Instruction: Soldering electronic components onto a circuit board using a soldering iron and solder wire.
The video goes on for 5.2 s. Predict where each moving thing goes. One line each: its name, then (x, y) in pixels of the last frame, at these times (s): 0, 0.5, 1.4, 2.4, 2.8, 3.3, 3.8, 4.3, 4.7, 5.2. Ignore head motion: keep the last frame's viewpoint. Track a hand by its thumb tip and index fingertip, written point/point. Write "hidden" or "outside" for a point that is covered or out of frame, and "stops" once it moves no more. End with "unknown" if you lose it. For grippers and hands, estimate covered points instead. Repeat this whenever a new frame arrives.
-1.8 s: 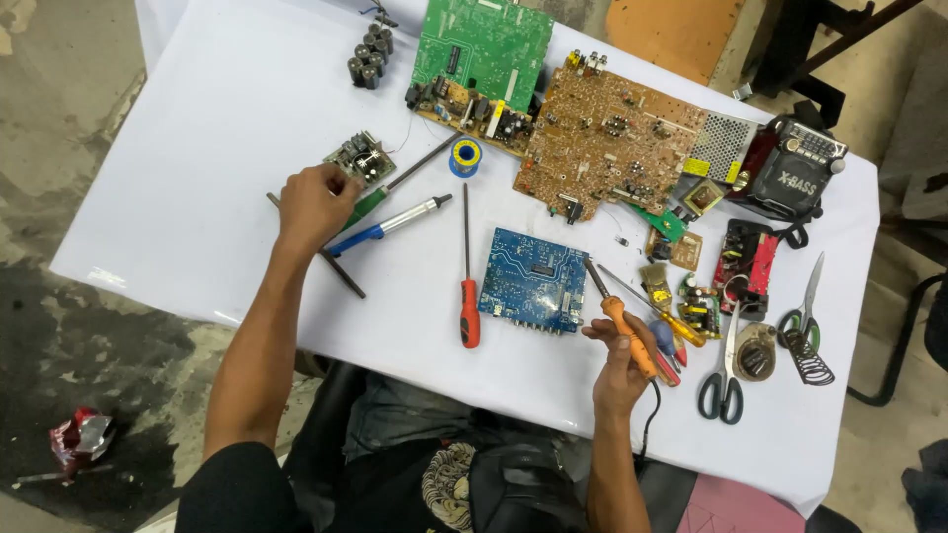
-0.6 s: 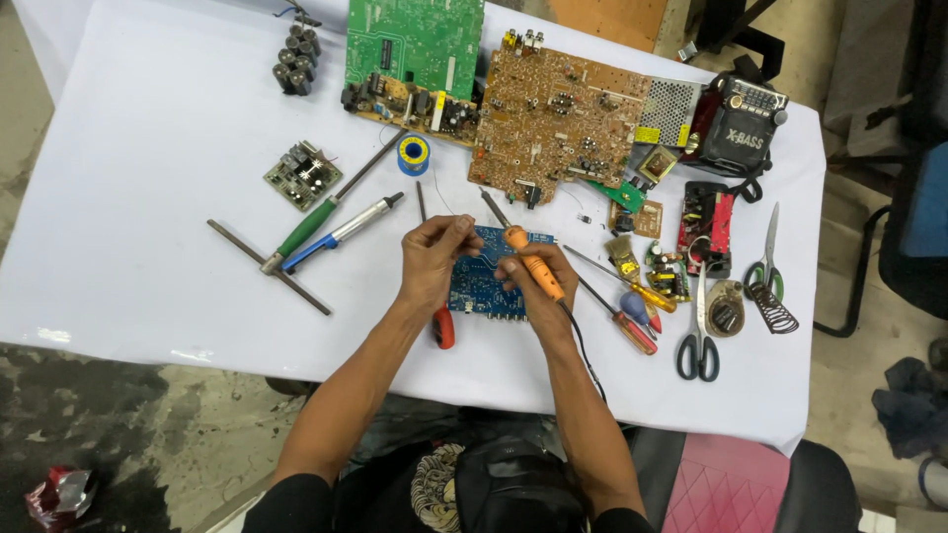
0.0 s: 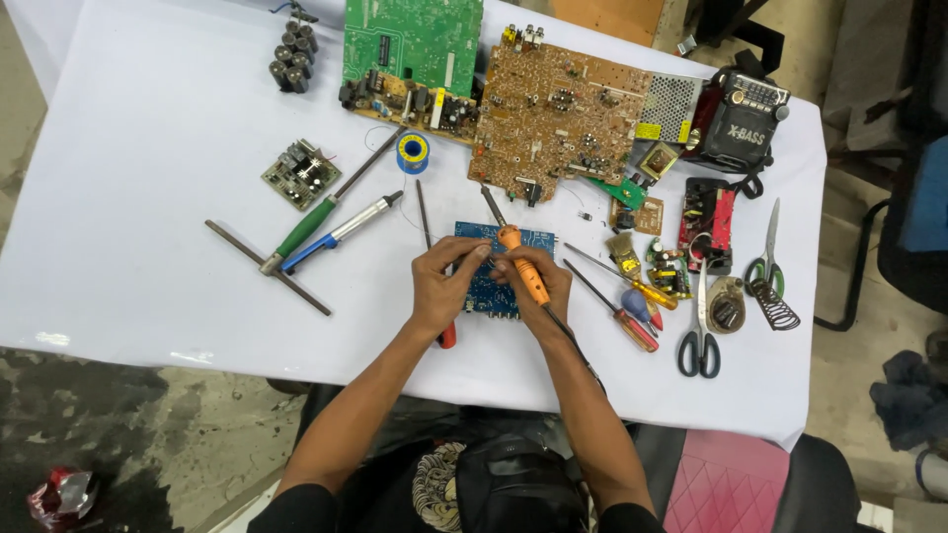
orange soldering iron: (517, 253) (546, 247) (539, 250) (545, 253) (544, 252) (580, 233) (563, 239) (597, 257) (555, 298) (542, 407)
blue circuit board: (496, 272) (496, 272) (496, 272) (501, 276) (504, 275) (512, 256) (502, 244) (504, 239) (508, 242) (513, 239)
screwdriver with solid red handle: (446, 329) (437, 285) (341, 231) stops
thin solder wire: (416, 227) (441, 221) (421, 232) (408, 245) (404, 242) (391, 224) (381, 232) (379, 232) (384, 237) (390, 235)
left hand: (486, 248)/(489, 241) (459, 352)/(456, 328) (512, 248)/(519, 239) (506, 253)/(514, 249) (505, 252)/(512, 249) (495, 211)/(502, 208) (477, 211)/(482, 207) (483, 221)/(484, 216) (481, 224)/(482, 218) (481, 215)/(482, 215)
right hand: (496, 262)/(503, 254) (525, 250)/(537, 246) (519, 252)/(532, 249) (520, 256)/(533, 254) (521, 256)/(532, 251) (571, 239)/(578, 232) (554, 244)/(559, 239) (613, 274)/(600, 242) (564, 328)/(552, 304) (598, 458)/(562, 446)

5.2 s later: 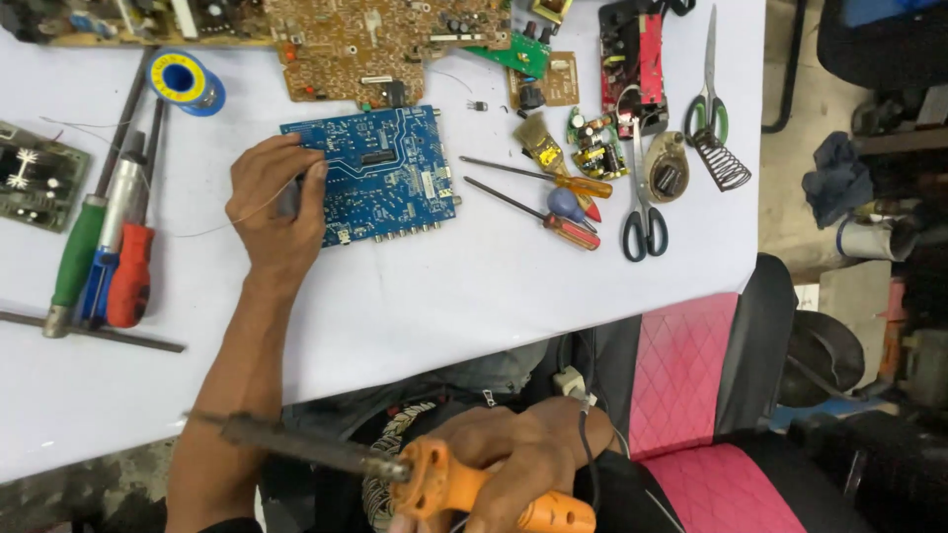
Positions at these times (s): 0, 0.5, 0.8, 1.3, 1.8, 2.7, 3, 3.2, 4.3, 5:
orange soldering iron: (432, 480) (418, 493) (490, 221) (493, 186) (486, 197) (446, 195) (442, 199) stops
blue circuit board: (373, 176) (363, 179) (352, 177) (361, 176) stops
thin solder wire: (185, 234) (169, 234) (161, 236) (188, 231) (203, 220) (216, 227) stops
left hand: (315, 157)/(316, 156) (310, 160)/(309, 157) (311, 163)/(309, 159) (329, 166)/(325, 158) (332, 168)/(331, 159) stops
right hand: outside/(472, 523) (511, 504)/(460, 514) (493, 242)/(480, 204) (499, 188)/(486, 165) (481, 201)/(475, 182) (450, 199)/(440, 185) (441, 204)/(433, 188) stops

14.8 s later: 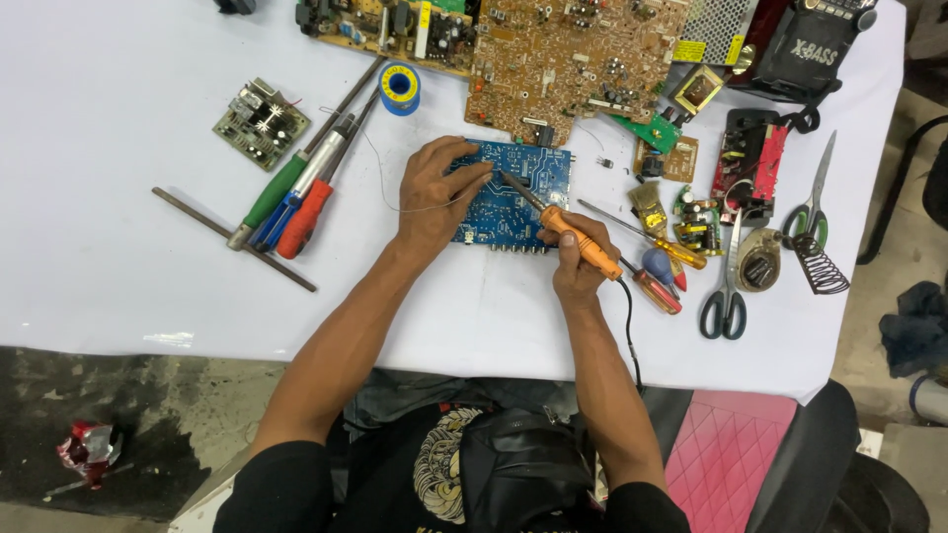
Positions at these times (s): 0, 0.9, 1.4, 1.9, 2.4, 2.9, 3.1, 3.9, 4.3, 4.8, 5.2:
orange soldering iron: (564, 228) (566, 227) (568, 226) (581, 242) (570, 250) (564, 252) (561, 251) (561, 253) stops
thin solder wire: (390, 206) (388, 205) (385, 206) (374, 197) (368, 195) (367, 199) stops
left hand: (486, 174)/(489, 168) (487, 174)/(485, 168) (484, 175)/(483, 171) (482, 202)/(481, 199) (475, 204)/(475, 200) (472, 210)/(472, 204) stops
right hand: (566, 234)/(559, 218) (567, 231)/(559, 215) (569, 227)/(562, 213) (590, 242)/(574, 228) (574, 250)/(561, 237) (567, 255)/(554, 243) stops

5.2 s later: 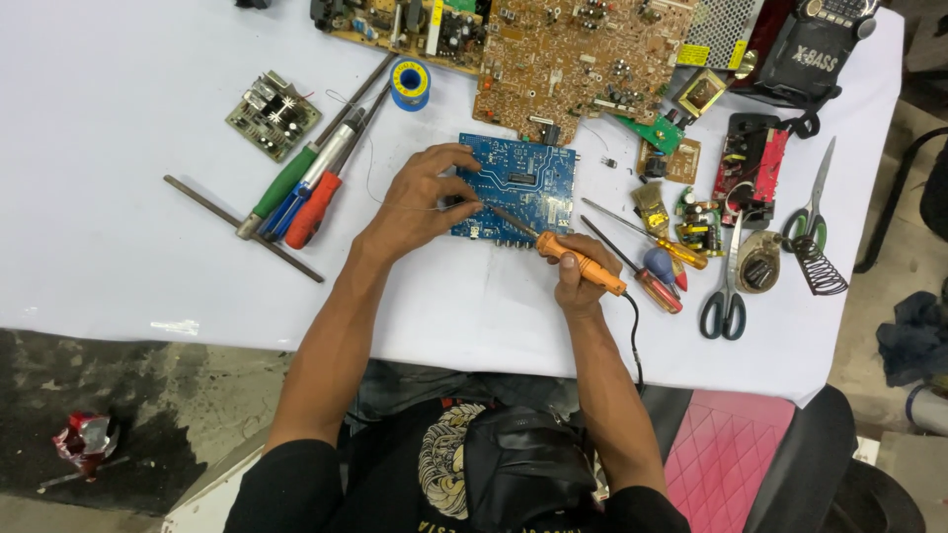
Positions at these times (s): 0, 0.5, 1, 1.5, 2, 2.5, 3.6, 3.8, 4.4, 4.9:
right hand: (567, 254)/(556, 241) (570, 254)/(559, 242) (567, 253)/(556, 241) (568, 250)/(558, 239) (565, 250)/(555, 239) (556, 250)/(554, 240) (544, 255)/(549, 247) stops

